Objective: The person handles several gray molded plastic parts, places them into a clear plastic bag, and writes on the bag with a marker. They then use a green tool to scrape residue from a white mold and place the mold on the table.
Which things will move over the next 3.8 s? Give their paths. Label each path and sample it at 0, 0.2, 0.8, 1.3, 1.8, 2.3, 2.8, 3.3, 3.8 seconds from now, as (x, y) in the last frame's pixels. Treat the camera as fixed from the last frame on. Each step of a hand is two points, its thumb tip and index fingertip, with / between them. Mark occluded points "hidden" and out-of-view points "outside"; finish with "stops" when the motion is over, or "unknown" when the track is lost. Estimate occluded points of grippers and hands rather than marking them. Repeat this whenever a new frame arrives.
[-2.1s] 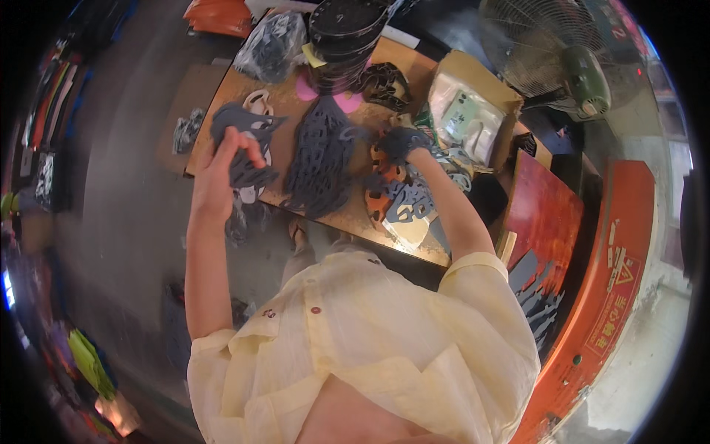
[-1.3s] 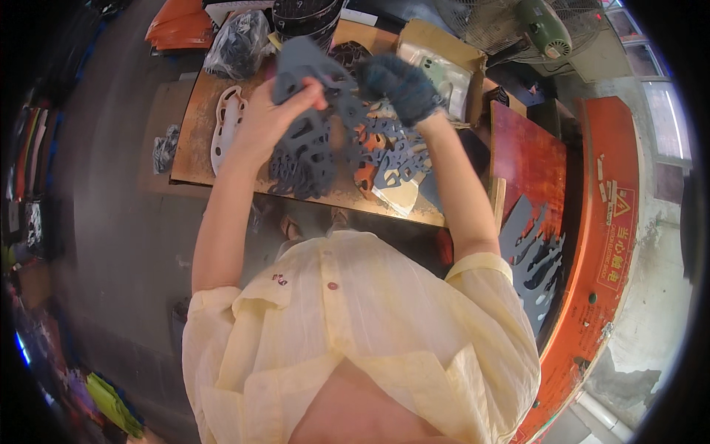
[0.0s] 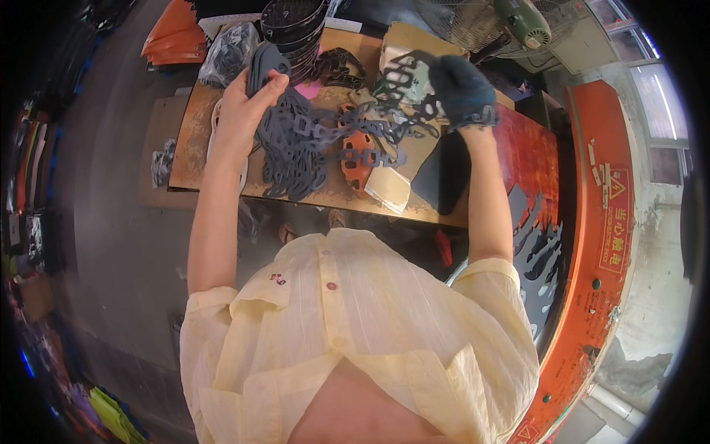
bunch of gray perforated parts: (283, 105) (284, 91) (176, 194) (179, 165) (303, 121) (249, 134) (274, 90) (286, 121) (224, 143)
gray perforated part: (405, 94) (355, 95) hidden hidden hidden hidden hidden hidden hidden
gray perforated part: hidden hidden (356, 135) (344, 120) (344, 141) hidden hidden hidden hidden
gray perforated part: hidden hidden hidden hidden hidden (364, 137) (387, 126) hidden hidden
left hand: (286, 77)/(279, 76) (304, 95)/(296, 73) (161, 181)/(164, 180) (165, 146)/(172, 139) (316, 92)/(324, 104) (243, 105)/(248, 114) (309, 102)/(290, 86) (279, 114)/(283, 116) (205, 122)/(216, 126)
right hand: (429, 74)/(429, 66) (377, 88)/(368, 75) (277, 142)/(274, 133) (332, 98)/(327, 89) (338, 102)/(331, 90) (381, 160)/(395, 157) (392, 94)/(381, 82) (346, 102)/(354, 104) (368, 108)/(372, 106)

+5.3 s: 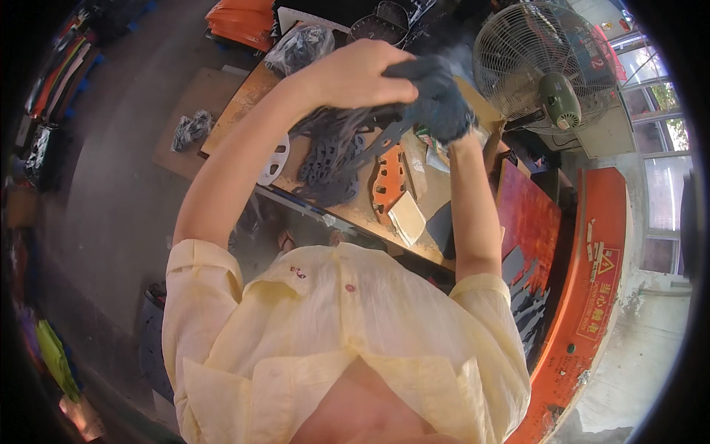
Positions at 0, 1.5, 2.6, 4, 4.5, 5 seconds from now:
bunch of gray perforated parts: (372, 111) (421, 200) (406, 183) (406, 183) (391, 194) (394, 190)
stack of gray perforated parts: (331, 164) (340, 155) (313, 211) (305, 193) (331, 128) (324, 119)
left hand: (413, 93)/(415, 80) (355, 124)/(350, 126) (313, 189)/(314, 175) (278, 138)/(288, 128) (329, 112)/(328, 106) (301, 92)/(312, 93)
right hand: (404, 96)/(398, 80) (460, 193)/(460, 185) (343, 187)/(343, 184) (396, 265)/(395, 264) (411, 190)/(419, 199) (414, 189)/(415, 188)

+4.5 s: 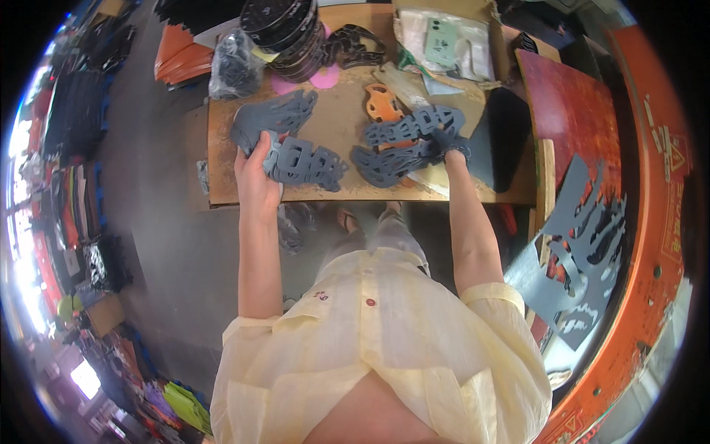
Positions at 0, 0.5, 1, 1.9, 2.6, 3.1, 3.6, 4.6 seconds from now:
bunch of gray perforated parts: (410, 144) (409, 140) (460, 123) (430, 86) (490, 104) (326, 152) stops
stack of gray perforated parts: (283, 139) (273, 132) (272, 80) (230, 68) (332, 138) (320, 189) (316, 174) hidden
left hand: (264, 130)/(265, 120) (227, 131)/(244, 118) (229, 94)/(240, 76) (169, 75)/(177, 56) (304, 168)/(308, 160) (313, 195)/(319, 182) (338, 219)/(343, 219) (465, 69)/(458, 66)
right hand: (430, 129)/(446, 133) (432, 128)/(432, 126) (489, 125)/(486, 105) (483, 49)/(460, 28) (530, 101)/(535, 71) (347, 125)/(347, 118) (348, 128)/(351, 121) (484, 119)/(481, 122)

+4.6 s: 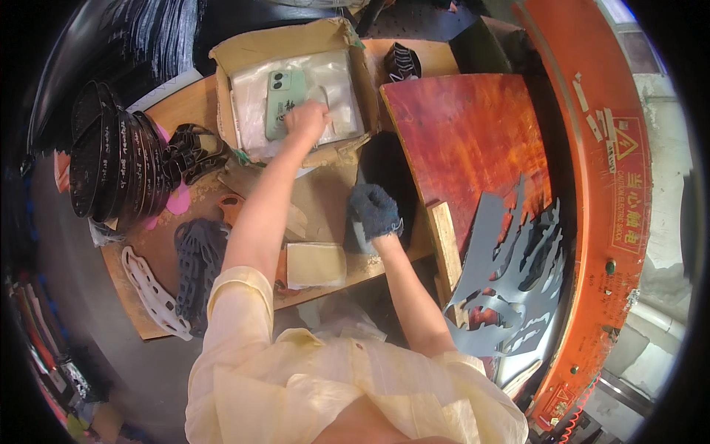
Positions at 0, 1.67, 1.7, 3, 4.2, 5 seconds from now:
clear plastic bag: (327, 100) (112, 295) (124, 299) (413, 371) (448, 304) (392, 407)
gray sheet with cutouts: (510, 272) (510, 272) (510, 272) (510, 272) (548, 386) outside
left hand: (329, 119)/(322, 117) (128, 391)/(117, 380) (141, 396)/(129, 385) (418, 359)/(431, 348) (456, 282)/(465, 273) (388, 413)/(404, 410)
right hand: (356, 192)/(354, 194) (297, 86)/(294, 66) (296, 84)/(293, 62) (594, 351)/(603, 349) (543, 378)/(552, 371) outside

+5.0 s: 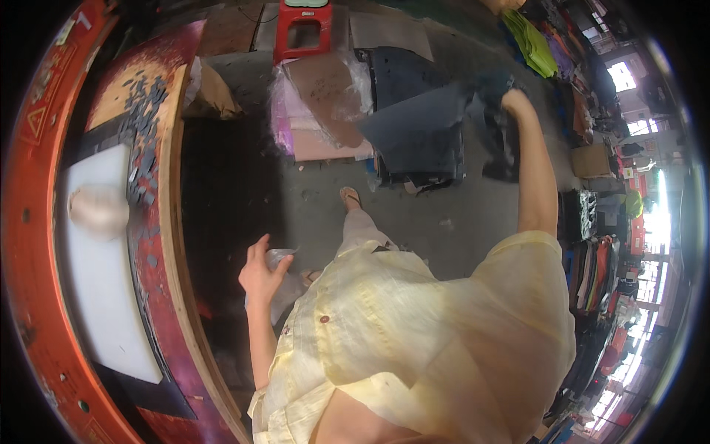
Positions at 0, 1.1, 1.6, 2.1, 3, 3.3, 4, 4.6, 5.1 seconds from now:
clear plastic bag: (283, 277) (342, 184) (314, 154) (159, 299) (173, 369) (183, 394) (138, 322) (139, 331) (128, 315)
gray sheet with cutouts: (438, 128) (441, 77) (412, 70) hidden hidden hidden hidden hidden hidden
black marker: hidden hidden hidden hidden hidden hidden (91, 276) (100, 272) (105, 294)
black marker cap: hidden hidden hidden hidden hidden hidden (108, 287) (115, 289) (110, 314)
left hand: (290, 258)/(266, 236) (343, 149)/(338, 151) (277, 137)/(283, 136) (133, 310)/(129, 301) (123, 397)/(116, 400) (141, 352)/(138, 366) (158, 308)/(150, 294) (137, 293)/(121, 285) (138, 322)/(128, 324)
right hand: (488, 90)/(484, 82) (463, 136)/(462, 134) (330, 123)/(325, 125) (131, 215)/(130, 217) unknown

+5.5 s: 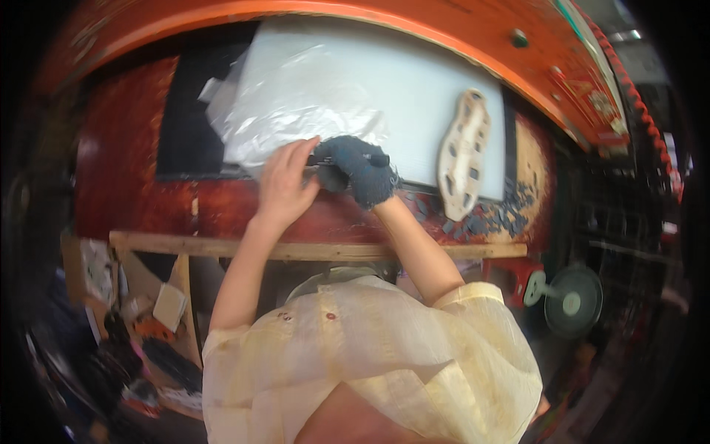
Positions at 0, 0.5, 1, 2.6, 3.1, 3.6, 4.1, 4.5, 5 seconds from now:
clear plastic bag: (297, 109) (297, 109) (292, 120) (287, 121) (272, 130) (288, 133) (302, 128) (297, 122) (297, 120)
black marker: (346, 159) (372, 141) (346, 134) (358, 115) (314, 106) (360, 119) (341, 134) stops
black marker cap: (315, 159) (213, 183) (274, 161) (272, 163) (251, 162) (260, 162) (269, 162) stops
left hand: (309, 176)/(314, 144) (224, 166)/(215, 182) (285, 156)/(268, 162) (286, 157)/(267, 162) (265, 150)/(249, 160) (315, 181)/(305, 184) (355, 204)/(345, 205) (283, 151)/(272, 159) (279, 151)/(270, 157)
right hand: (329, 153)/(317, 158) (372, 133)/(359, 129) (321, 132)/(324, 130) (340, 106)/(341, 109) (292, 106)/(294, 105) (345, 111)/(344, 104) (322, 126)/(323, 127) (320, 129)/(321, 127) (325, 127)/(323, 130)

